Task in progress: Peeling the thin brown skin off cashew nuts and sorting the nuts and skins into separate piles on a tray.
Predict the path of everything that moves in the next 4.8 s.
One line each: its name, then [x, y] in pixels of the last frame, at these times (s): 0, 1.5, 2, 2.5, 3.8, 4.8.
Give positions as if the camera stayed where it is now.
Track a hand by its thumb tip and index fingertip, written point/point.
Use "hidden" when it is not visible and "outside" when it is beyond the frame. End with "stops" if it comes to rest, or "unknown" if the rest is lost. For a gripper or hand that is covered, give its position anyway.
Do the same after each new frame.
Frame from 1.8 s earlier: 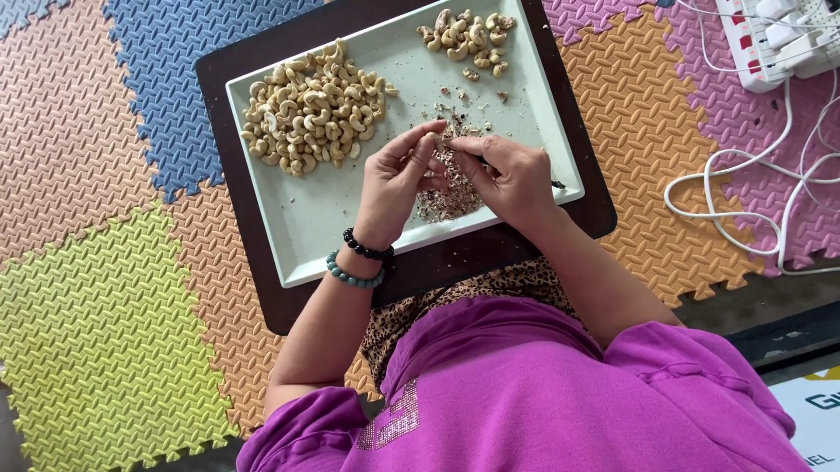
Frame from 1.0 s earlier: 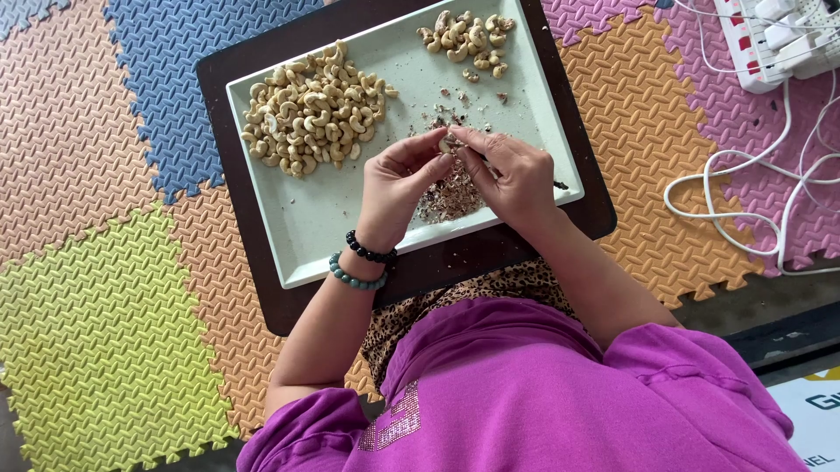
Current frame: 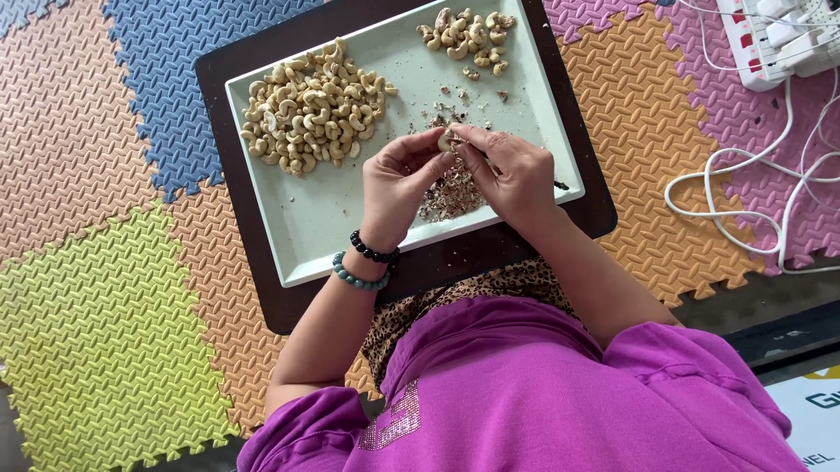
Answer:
left hand: [453, 159]/[440, 133] [449, 154]/[438, 130] [444, 150]/[440, 124] stops

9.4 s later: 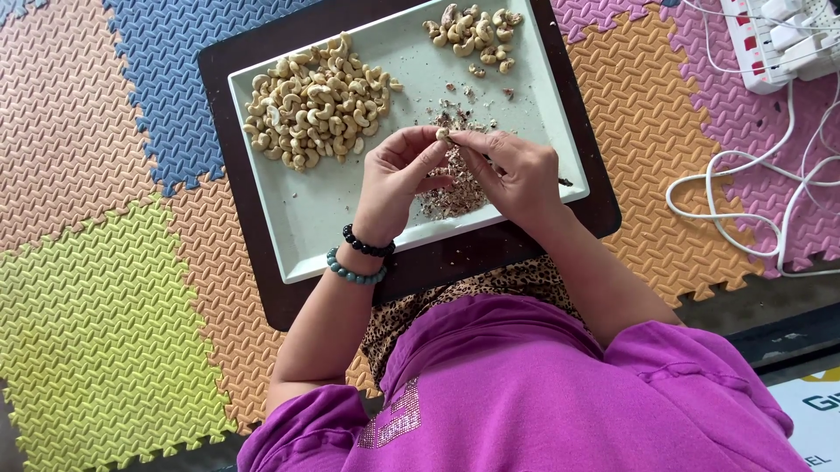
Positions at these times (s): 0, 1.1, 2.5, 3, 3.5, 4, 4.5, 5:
small black-handled peeling knife: [507, 160] [509, 159] [507, 157] [503, 156] [502, 157] [509, 158] [514, 160] [533, 154]
left hand: [442, 143]/[440, 133] [448, 151]/[445, 127] [445, 152]/[449, 131] [417, 129]/[434, 120] [439, 142]/[437, 128] [438, 139]/[444, 130] [444, 147]/[443, 139] [435, 132]/[437, 131]
right hand: [464, 147]/[453, 136] [463, 148]/[455, 139] [465, 139]/[459, 128] [469, 143]/[459, 124] [460, 144]/[452, 127] [469, 140]/[463, 126] [465, 142]/[459, 129] [495, 122]/[485, 110]

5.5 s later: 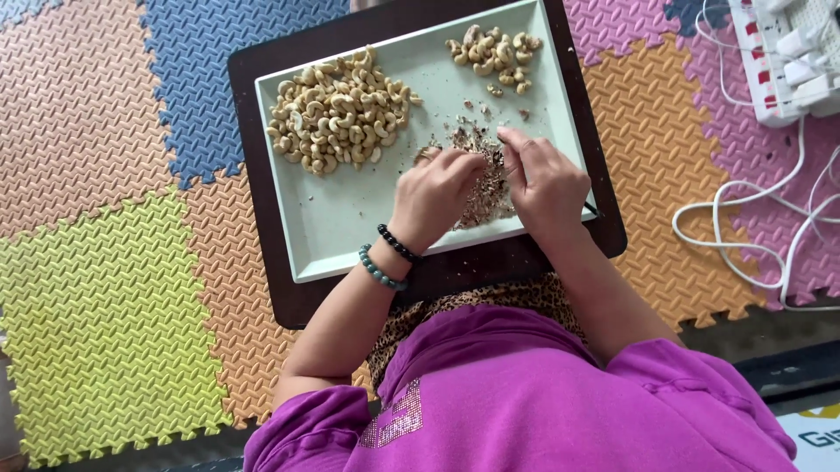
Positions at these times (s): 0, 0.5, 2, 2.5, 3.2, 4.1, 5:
small black-handled peeling knife: [546, 176] [524, 177] [521, 173] [508, 182] [509, 179] [517, 177] [516, 174]
left hand: [478, 167]/[484, 160] [445, 156]/[449, 141] [456, 161]/[454, 153] stops
right hand: [503, 147]/[502, 132] [485, 158]/[482, 132] [475, 155]/[467, 146] [466, 164]/[463, 154] stops

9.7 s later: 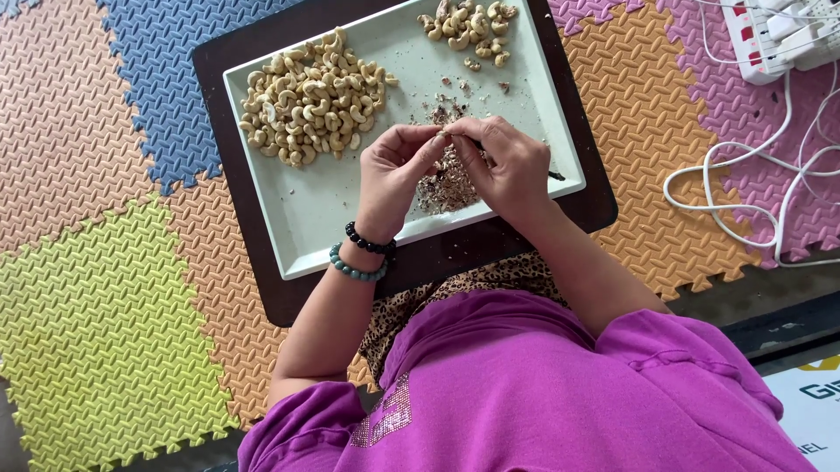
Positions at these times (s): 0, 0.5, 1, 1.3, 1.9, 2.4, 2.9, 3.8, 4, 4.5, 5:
small black-handled peeling knife: [501, 155] [500, 156] [500, 155] [503, 155] [501, 154] [500, 161] [497, 160] [504, 162] [510, 160] [523, 173] [525, 169]
left hand: [442, 142]/[436, 131] [439, 139]/[435, 128] [439, 139]/[435, 128] [440, 141]/[437, 132] [441, 141]/[442, 126] [442, 148]/[440, 138] [441, 143]/[437, 123] [441, 146]/[424, 127] [438, 140]/[421, 114] [416, 80]/[420, 83] [457, 55]/[449, 51]
right hand: [455, 138]/[450, 130] [456, 138]/[446, 130] [455, 139]/[449, 134] [454, 140]/[449, 134] [455, 137]/[450, 130] [454, 145]/[452, 140] [459, 138]/[455, 131] [458, 148]/[452, 139] [466, 139]/[461, 132] [476, 157]/[470, 142] [482, 153]/[475, 136]

